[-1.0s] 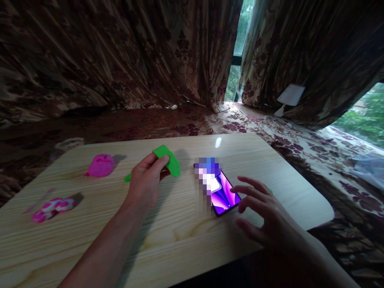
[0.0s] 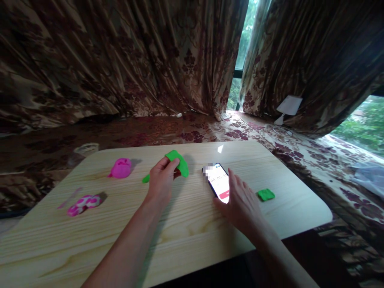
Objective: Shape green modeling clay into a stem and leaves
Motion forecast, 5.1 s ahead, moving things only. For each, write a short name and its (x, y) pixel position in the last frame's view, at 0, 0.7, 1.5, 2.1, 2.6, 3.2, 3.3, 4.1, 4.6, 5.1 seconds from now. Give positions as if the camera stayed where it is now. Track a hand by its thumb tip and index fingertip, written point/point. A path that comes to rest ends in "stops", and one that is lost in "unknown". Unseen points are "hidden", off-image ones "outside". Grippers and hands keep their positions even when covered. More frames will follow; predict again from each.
flattened green clay strip: (179, 161) (182, 164) (177, 162) (176, 167) (178, 169) (193, 180) (193, 178) (196, 180) (189, 179) (184, 176)
black smartphone: (218, 182) (268, 162) (273, 173) stops
left hand: (180, 160)/(180, 157) (184, 162)/(183, 160) (177, 160)/(177, 156) (171, 160)/(169, 159) (168, 159)/(171, 158) (182, 176)/(179, 175) (177, 174)/(176, 173) (185, 181)/(187, 175) (198, 163)/(202, 168) (189, 161)/(193, 164)
right hand: (220, 199)/(230, 171) (271, 172)/(278, 153) (179, 167)/(178, 171) (182, 172)/(181, 177) (184, 167)/(181, 176) (203, 175)/(200, 176) (208, 176)/(204, 174) (209, 174)/(208, 176) (194, 152)/(192, 152) (200, 145)/(181, 151)

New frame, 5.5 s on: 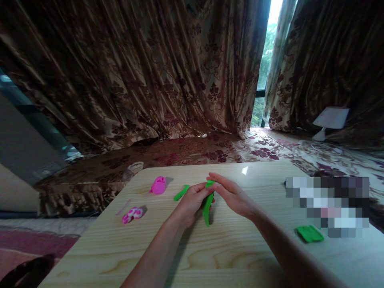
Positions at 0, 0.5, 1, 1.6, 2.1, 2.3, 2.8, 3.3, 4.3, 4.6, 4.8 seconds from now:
flattened green clay strip: (208, 202) (219, 199) (213, 195) (206, 187) (205, 187) (209, 189) (211, 188) (218, 186) stops
left hand: (215, 186)/(217, 191) (221, 195)/(226, 197) (210, 190)/(215, 188) (202, 186)/(206, 182) (206, 186)/(207, 181) (212, 188)/(213, 181) (216, 188)/(216, 187) (213, 186)/(216, 188) (215, 187)/(216, 188) (216, 188)/(217, 185) (218, 190)/(219, 189)
right hand: (215, 182)/(209, 174) (224, 177)/(222, 176) (220, 184)/(216, 181) (212, 196)/(206, 196) (213, 198)/(205, 195) (219, 186)/(214, 178) (218, 184)/(213, 184) (221, 179)/(218, 186) (224, 175)/(216, 181) (222, 178)/(216, 183) (221, 178)/(216, 183)

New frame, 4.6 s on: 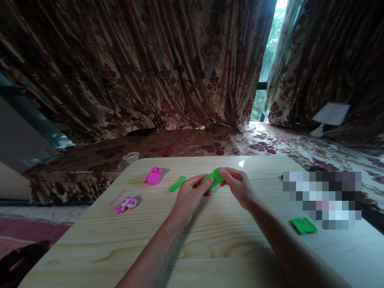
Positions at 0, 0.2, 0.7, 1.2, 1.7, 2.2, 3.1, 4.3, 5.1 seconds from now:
flattened green clay strip: (215, 178) (215, 180) (212, 178) (211, 178) (211, 181) (215, 185) (209, 180) (216, 183) (210, 182)
left hand: (214, 180)/(215, 177) (216, 182)/(217, 182) (215, 181)/(216, 177) (209, 175)/(210, 176) (209, 175)/(210, 173) (213, 176)/(215, 176) (204, 173)/(206, 175) (214, 181)/(216, 185) (209, 176)/(211, 173)
right hand: (220, 170)/(214, 175) (219, 170)/(214, 176) (217, 173)/(213, 173) (222, 170)/(212, 164) (216, 178)/(207, 167) (222, 173)/(209, 166) (216, 175)/(212, 179) (224, 171)/(206, 173) (215, 177)/(211, 181)

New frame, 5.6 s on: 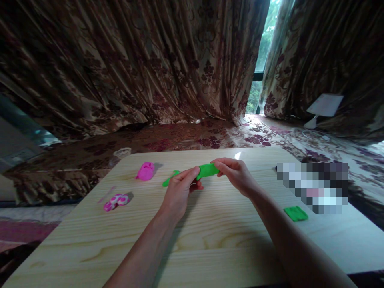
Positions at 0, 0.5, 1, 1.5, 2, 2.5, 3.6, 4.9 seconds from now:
flattened green clay strip: (206, 170) (208, 176) (207, 185) (202, 177) (208, 177) (209, 179) (201, 174) (209, 169)
left hand: (199, 169)/(203, 174) (211, 178)/(213, 179) (210, 176)/(216, 179) (201, 170)/(202, 169) (207, 176)/(208, 173) (207, 174)/(208, 175) (200, 172)/(198, 168) (200, 170)/(203, 175)
right hand: (216, 164)/(212, 166) (215, 166)/(209, 165) (216, 164)/(204, 166) (209, 170)/(205, 163) (214, 164)/(198, 166) (213, 167)/(196, 169) (209, 172)/(202, 160) (217, 161)/(217, 174)

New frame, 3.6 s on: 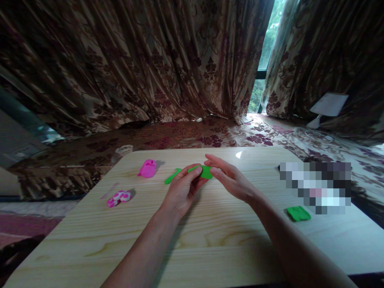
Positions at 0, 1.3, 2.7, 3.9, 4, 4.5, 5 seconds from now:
flattened green clay strip: (205, 172) (212, 167) (210, 175) stops
left hand: (203, 171)/(201, 166) (203, 169)/(206, 173) (207, 171)/(209, 172) (211, 170)/(211, 169) (210, 170)/(211, 169) (207, 167)/(208, 169) (202, 165)/(206, 171)
right hand: (212, 170)/(205, 158) (220, 159)/(220, 172) (216, 164)/(212, 171) (214, 165)/(210, 172) (214, 164)/(210, 172) (214, 164)/(211, 175) (215, 164)/(213, 176)

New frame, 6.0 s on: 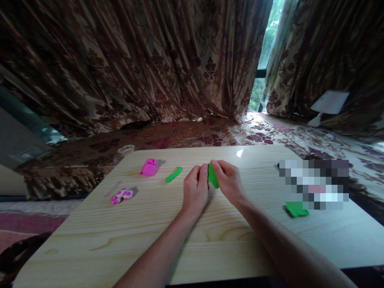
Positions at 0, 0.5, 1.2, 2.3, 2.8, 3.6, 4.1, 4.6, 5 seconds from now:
flattened green clay strip: (212, 175) (210, 174) (205, 168) (214, 159) (212, 162) (201, 159) (204, 159) (204, 162) (208, 164)
left hand: (208, 167)/(210, 179) (204, 165)/(206, 178) (205, 166)/(207, 177) (209, 169)/(211, 178) (208, 169)/(210, 177) (207, 168)/(206, 166) (208, 169)/(206, 164) (204, 167)/(206, 167) (206, 168)/(208, 168)
right hand: (213, 162)/(211, 173) (216, 159)/(216, 175) (211, 163)/(210, 175) (219, 157)/(215, 163) (218, 159)/(213, 163) (210, 164)/(210, 172) (211, 162)/(210, 173) (213, 161)/(213, 175) (216, 158)/(211, 171)

